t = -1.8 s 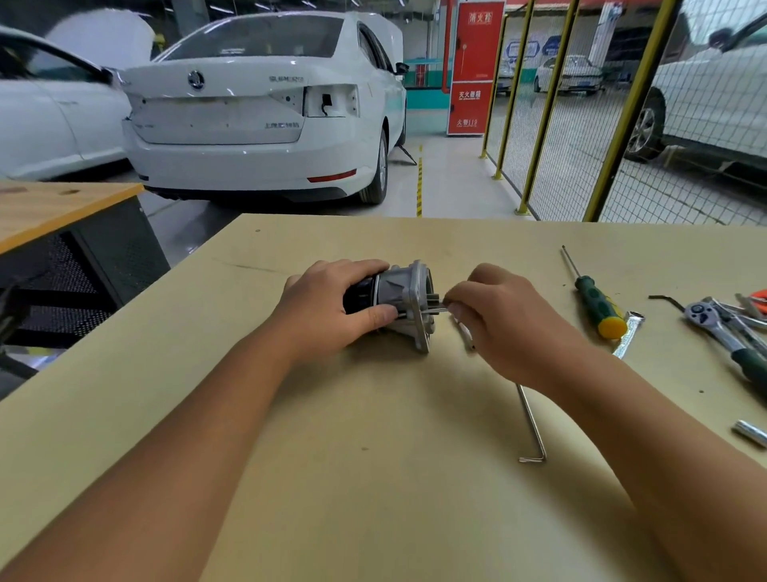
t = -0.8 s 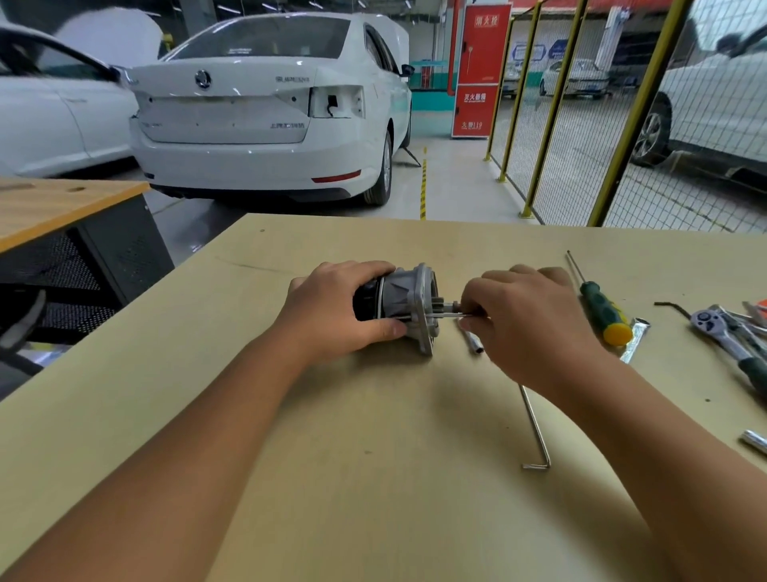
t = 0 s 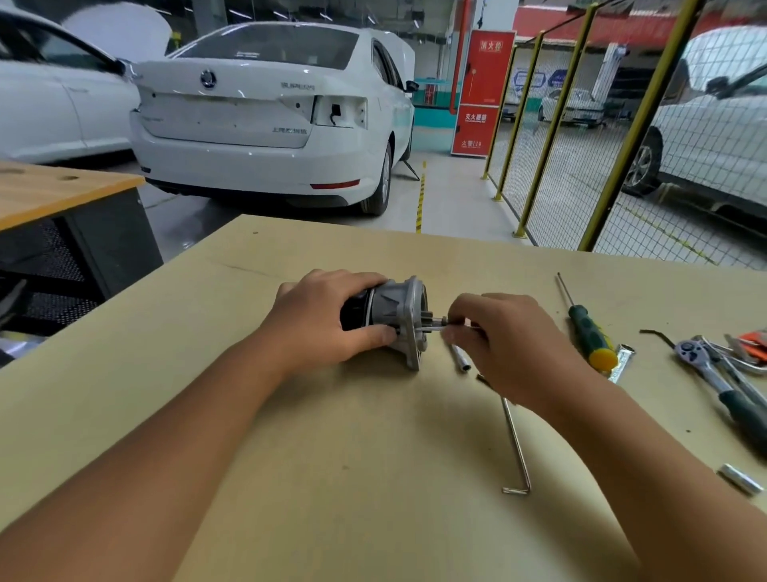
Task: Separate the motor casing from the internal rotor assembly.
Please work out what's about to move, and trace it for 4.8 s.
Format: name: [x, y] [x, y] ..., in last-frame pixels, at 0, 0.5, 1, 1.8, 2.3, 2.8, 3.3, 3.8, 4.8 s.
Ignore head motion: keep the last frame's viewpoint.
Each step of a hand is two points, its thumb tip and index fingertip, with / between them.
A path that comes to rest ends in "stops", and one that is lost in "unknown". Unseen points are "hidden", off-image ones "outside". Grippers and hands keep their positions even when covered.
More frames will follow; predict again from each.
right hand: [444, 323]/[450, 328] [433, 334]/[452, 330] [434, 336]/[449, 339] [428, 333]/[444, 327] [438, 329]/[446, 325] [439, 321]/[443, 321] [443, 321]/[448, 327] [452, 323]/[453, 329] [440, 327]/[445, 325]

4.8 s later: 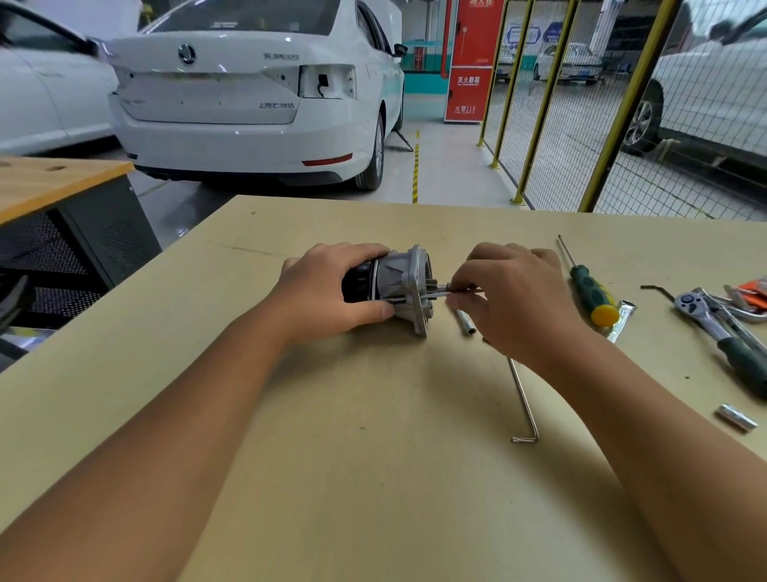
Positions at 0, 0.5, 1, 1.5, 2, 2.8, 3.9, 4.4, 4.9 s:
small silver hex key: [453, 292] [442, 297] [440, 296] [455, 296] [458, 296] [464, 292] [459, 312] [452, 307] [439, 306]
long thin bolt: [423, 296] [423, 298] [421, 298] [423, 298] [431, 298] [439, 290] hidden [553, 297] [536, 280]
right hand: [445, 292]/[450, 290] [449, 291]/[454, 296] [451, 292]/[456, 301] [444, 298]/[447, 296] [450, 294]/[453, 294] [459, 288]/[465, 292] [450, 322]/[451, 309] [471, 306]/[455, 296] [451, 308]/[440, 306]

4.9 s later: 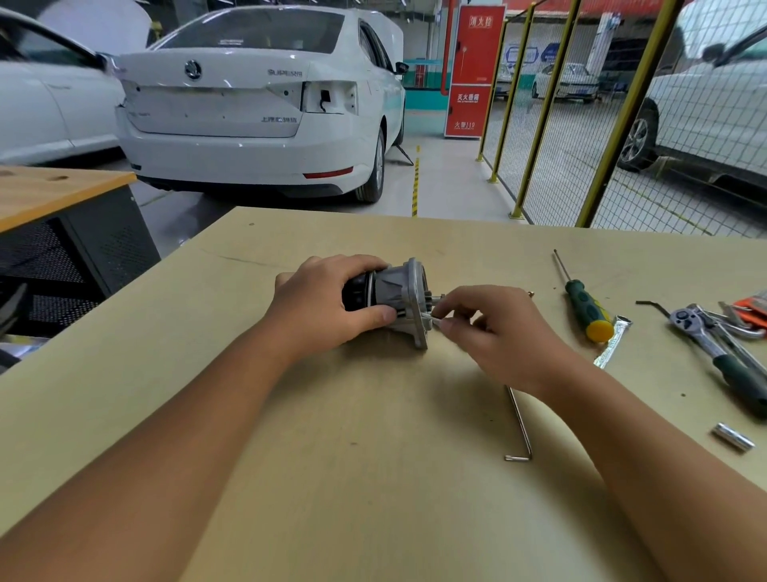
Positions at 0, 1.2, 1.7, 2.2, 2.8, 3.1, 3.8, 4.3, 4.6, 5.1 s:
small silver hex key: [433, 319] [436, 291] [438, 296] [440, 301] [440, 301] [441, 298] [441, 302] [445, 301] [429, 295] [449, 289]
long thin bolt: [529, 294] [524, 294] [525, 303] [531, 312] [539, 325] [541, 335] hidden hidden hidden hidden
right hand: [444, 321]/[433, 319] [430, 299]/[429, 302] [420, 302]/[427, 313] [422, 303]/[430, 322] [421, 309]/[426, 312] [420, 314]/[425, 309] [418, 308]/[428, 318] [428, 314]/[432, 309] [428, 299]/[431, 322] [443, 297]/[446, 304]

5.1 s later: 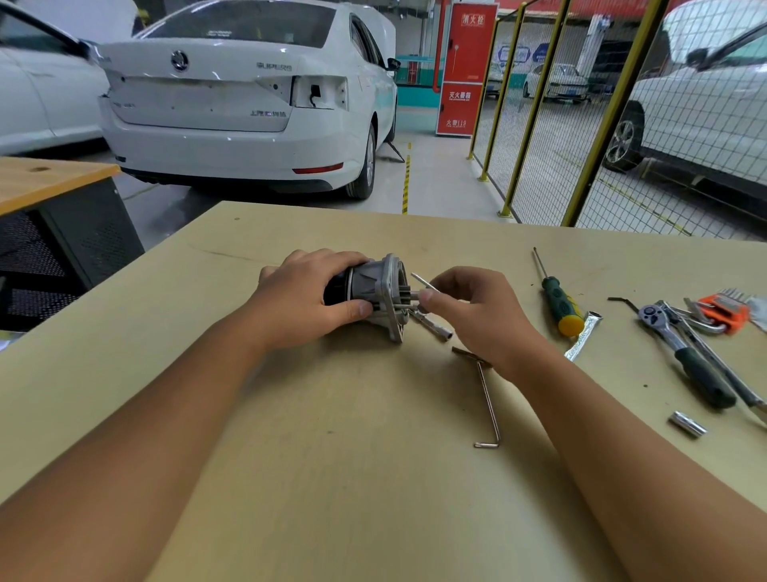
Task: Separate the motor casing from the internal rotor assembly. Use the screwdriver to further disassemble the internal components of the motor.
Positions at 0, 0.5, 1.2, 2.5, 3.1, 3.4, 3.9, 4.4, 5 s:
black cylindrical motor casing: [336, 288] [336, 288] [336, 288] [322, 289] [328, 295] [330, 297] [316, 291] [279, 281] [289, 277]
silver aluminium end housing: [378, 293] [378, 293] [378, 293] [376, 300] [380, 302] [394, 306] [408, 309] [409, 311] [395, 310]
pinion shaft and solenoid assembly: [406, 295] [406, 295] [406, 295] [412, 313] [417, 310] [362, 302] [360, 301] [328, 287] [330, 277]
small silver hex key: [427, 284] [481, 266] [476, 313] [417, 297] [420, 295] [436, 302] [451, 305] stops
long thin bolt: [405, 304] [455, 285] [468, 328] hidden hidden hidden hidden hidden hidden
left hand: [370, 301]/[367, 257] [370, 301]/[366, 258] [371, 304]/[368, 260] [352, 307]/[369, 262] [366, 330]/[370, 262] [360, 332]/[372, 266] [336, 323]/[356, 274] [304, 312]/[318, 261] [321, 303]/[309, 254]
right hand: [421, 293]/[424, 299] [466, 280]/[470, 275] [480, 328]/[473, 320] [379, 347]/[394, 250] [381, 353]/[397, 262] [394, 356]/[407, 258] [404, 359]/[420, 265] [407, 359]/[419, 260] [395, 330]/[424, 235]

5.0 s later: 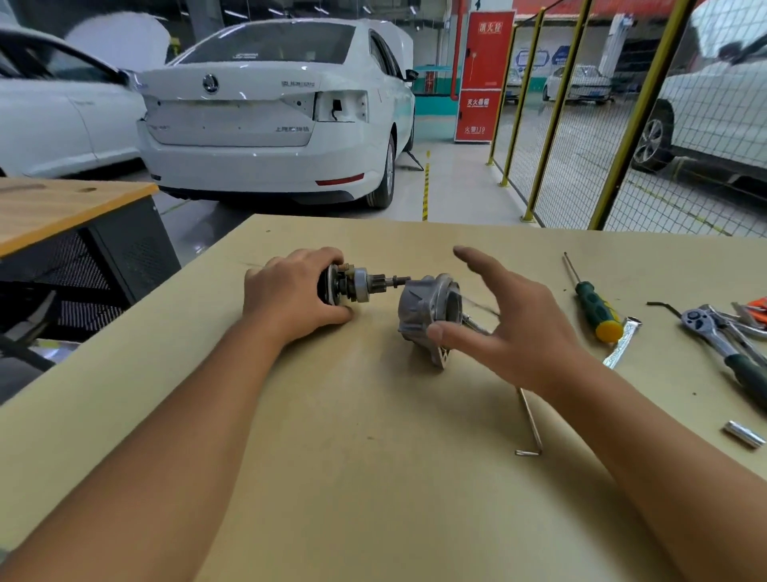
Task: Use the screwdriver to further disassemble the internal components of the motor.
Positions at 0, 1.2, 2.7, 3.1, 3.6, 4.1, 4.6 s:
black cylindrical motor casing: [321, 284] [305, 269] [353, 326] [359, 330] [352, 320] [336, 294] [316, 304]
silver aluminium end housing: [430, 316] [503, 299] [500, 283] stops
pinion shaft and solenoid assembly: [361, 284] [353, 262] [391, 274] [412, 287] [430, 307] [428, 302] [428, 300]
small silver hex key: [482, 307] hidden [449, 262] [459, 273] [466, 282] stops
left hand: [352, 310]/[340, 262] [343, 292]/[336, 252] [385, 311]/[391, 285] [393, 324]/[400, 291] [399, 324]/[391, 276] [374, 327]/[345, 258] [316, 344]/[318, 294]
right hand: [430, 335]/[457, 242] [452, 289]/[493, 283] [422, 266]/[411, 262] [417, 287]/[421, 287] [438, 292]/[431, 305] [439, 287]/[431, 297] [440, 288]/[431, 295]

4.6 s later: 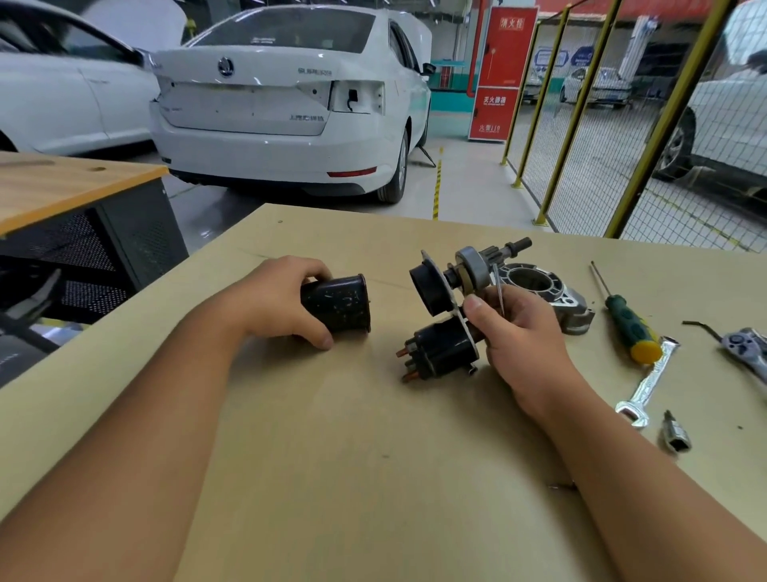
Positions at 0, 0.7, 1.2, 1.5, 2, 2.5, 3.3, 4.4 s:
black cylindrical motor casing: [332, 305] [333, 300] [366, 297] [384, 305] [365, 289] [362, 289] [330, 265] [325, 262]
left hand: [331, 347]/[334, 294] [323, 324]/[325, 261] [361, 306]/[352, 232] [402, 323]/[398, 260] [391, 287]/[367, 249] [381, 267]/[357, 261] [335, 231]/[318, 237] [301, 217]/[321, 242]

